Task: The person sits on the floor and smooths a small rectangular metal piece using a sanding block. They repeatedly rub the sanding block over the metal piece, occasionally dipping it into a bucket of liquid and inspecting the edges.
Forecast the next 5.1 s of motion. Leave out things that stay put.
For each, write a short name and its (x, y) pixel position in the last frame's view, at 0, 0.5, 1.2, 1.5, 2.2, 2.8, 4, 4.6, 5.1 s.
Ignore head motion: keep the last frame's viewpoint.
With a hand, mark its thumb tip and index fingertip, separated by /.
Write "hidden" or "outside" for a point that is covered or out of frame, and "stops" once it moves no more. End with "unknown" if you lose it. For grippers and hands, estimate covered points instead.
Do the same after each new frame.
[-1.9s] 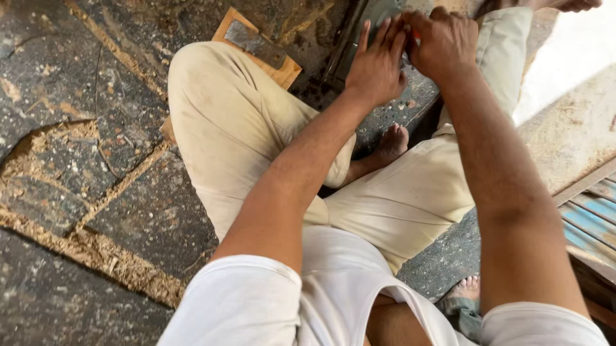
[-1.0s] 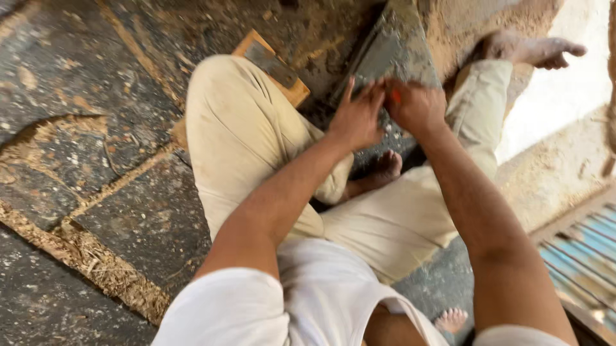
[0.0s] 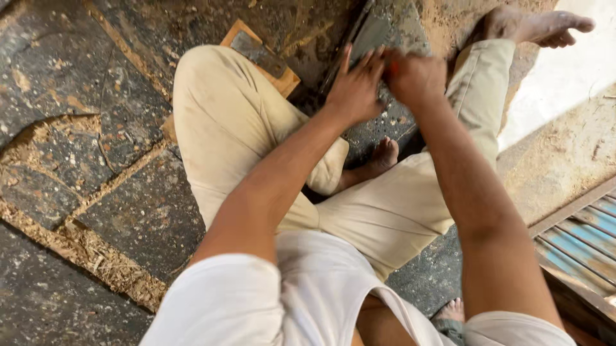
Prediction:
orange metal plane blade: (393, 67) (393, 78) (388, 85) (388, 84) (400, 78) (410, 61) (405, 106) (383, 131) (376, 137)
left hand: (377, 105)/(382, 53) (390, 109)/(390, 64) (391, 118)/(394, 63) (393, 120)/(393, 66) (390, 117)/(396, 68) (387, 112)/(401, 60) (375, 122)/(373, 86) (360, 128)/(364, 108) (341, 115)/(353, 111)
right hand: (391, 62)/(390, 50) (394, 70)/(391, 59) (394, 65)/(390, 57) (397, 70)/(395, 60) (406, 66)/(403, 59) (403, 57)/(403, 48) (402, 110)/(408, 99) (384, 128)/(395, 126) (369, 130)/(381, 126)

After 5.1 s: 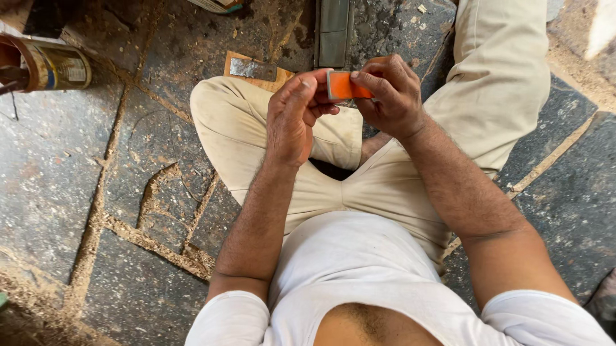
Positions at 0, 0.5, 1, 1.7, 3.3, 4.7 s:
orange metal plane blade: (350, 86) (348, 85) (323, 83) (193, 68) (221, 66) (221, 66)
grey steel plane blade: (253, 69) (253, 69) (253, 69) (256, 77) (358, 35) hidden
left hand: (308, 81)/(327, 73) (311, 92)/(318, 71) (315, 93)/(319, 84) (177, 61)/(177, 60) (368, 88)/(361, 45) (371, 78)/(359, 32)
right hand: (356, 84)/(354, 74) (350, 89)/(348, 73) (330, 97)/(325, 72) (269, 92)/(278, 65) unknown

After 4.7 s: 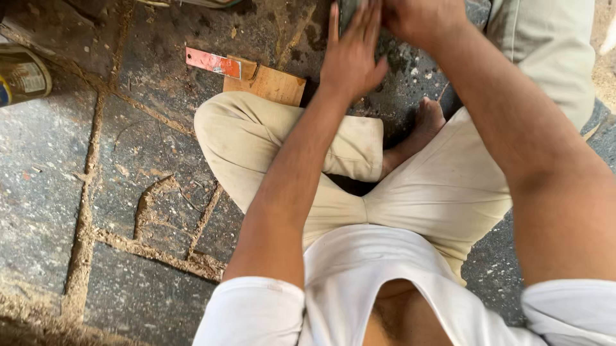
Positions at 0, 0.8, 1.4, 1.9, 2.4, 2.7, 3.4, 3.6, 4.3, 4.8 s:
grey steel plane blade: hidden outside (382, 32) (385, 32) (388, 31) (395, 7) (384, 28) (381, 34) (377, 34) (384, 18)
left hand: (384, 70)/(373, 17) (375, 59)/(369, 10) (389, 79)/(382, 29) (397, 64)/(386, 15) (404, 51)/(399, 22) (397, 36)/(402, 8) (390, 37)/(393, 17) (389, 37)/(392, 22) (385, 40)/(389, 17) (379, 43)/(383, 15)
right hand: (379, 33)/(379, 12) (369, 15)/outside (383, 59)/(380, 33) unknown

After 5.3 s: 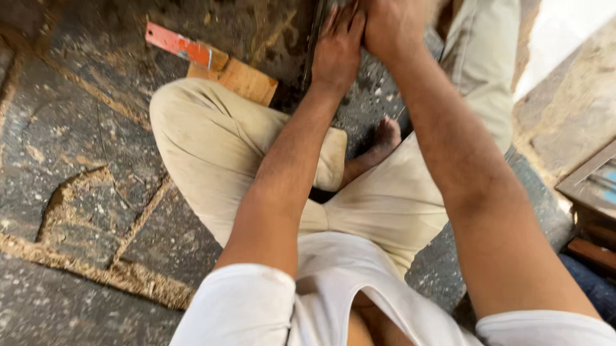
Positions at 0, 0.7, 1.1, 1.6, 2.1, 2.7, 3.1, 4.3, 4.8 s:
grey steel plane blade: (358, 29) (360, 16) (350, 18) (336, 31) (332, 59) (341, 20) (348, 32) (358, 65) (353, 52)
left hand: (348, 51)/(357, 26) (349, 54)/(360, 28) (342, 57)/(348, 32) (331, 61)/(339, 40) (328, 67)/(338, 47) (329, 55)/(339, 39) (333, 58)/(345, 46) (351, 67)/(356, 49) (344, 68)/(346, 38)
right hand: (360, 21)/(359, 10) (354, 29)/(354, 18) (346, 31)/(349, 20) (341, 38)/(339, 23) (339, 52)/(336, 32) (343, 39)/(345, 18) (348, 48)/(348, 29) (359, 69)/(364, 47) (351, 62)/(355, 47)

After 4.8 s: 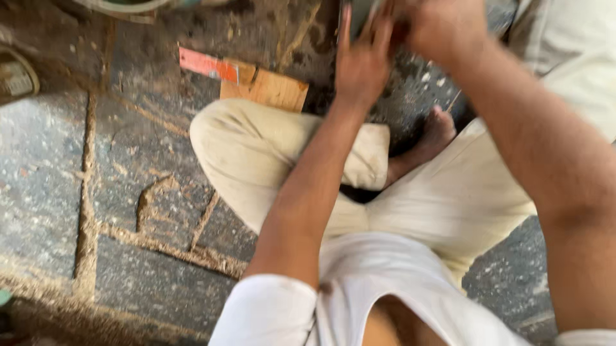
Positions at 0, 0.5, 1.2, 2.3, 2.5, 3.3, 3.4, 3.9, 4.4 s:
grey steel plane blade: (395, 24) (397, 8) outside (391, 29) (385, 50) (365, 16) (369, 22) outside (371, 36)
left hand: (384, 44)/(384, 10) (376, 37)/(386, 6) (378, 33)/(368, 5) outside outside (350, 8)/outside (354, 36)/outside (364, 49)/outside (372, 61)/(372, 7)
right hand: (393, 36)/(397, 16) (396, 21)/(399, 2) (372, 13)/outside (382, 46)/(394, 19) (397, 36)/(374, 51) (364, 34)/outside (366, 33)/outside (373, 23)/outside (389, 37)/(372, 15)

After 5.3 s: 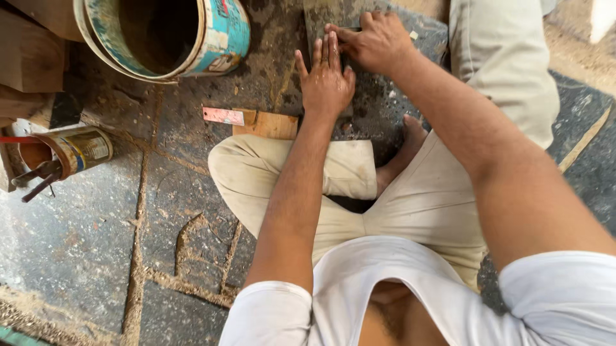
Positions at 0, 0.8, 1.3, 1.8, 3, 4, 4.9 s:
grey steel plane blade: (341, 44) (354, 43) (362, 72) (357, 67) (380, 41) (378, 73) (370, 51)
left hand: (350, 85)/(331, 51) (363, 89)/(345, 51) (369, 97)/(350, 55) (366, 91)/(350, 50) (403, 85)/(364, 45) (389, 99)/(367, 55) (383, 98)/(360, 52)
right hand: (339, 66)/(331, 37) (354, 57)/(340, 31) (361, 75)/(357, 53) (359, 68)/(353, 48) (377, 56)/(370, 37) (383, 62)/(369, 45) (370, 63)/(365, 38)

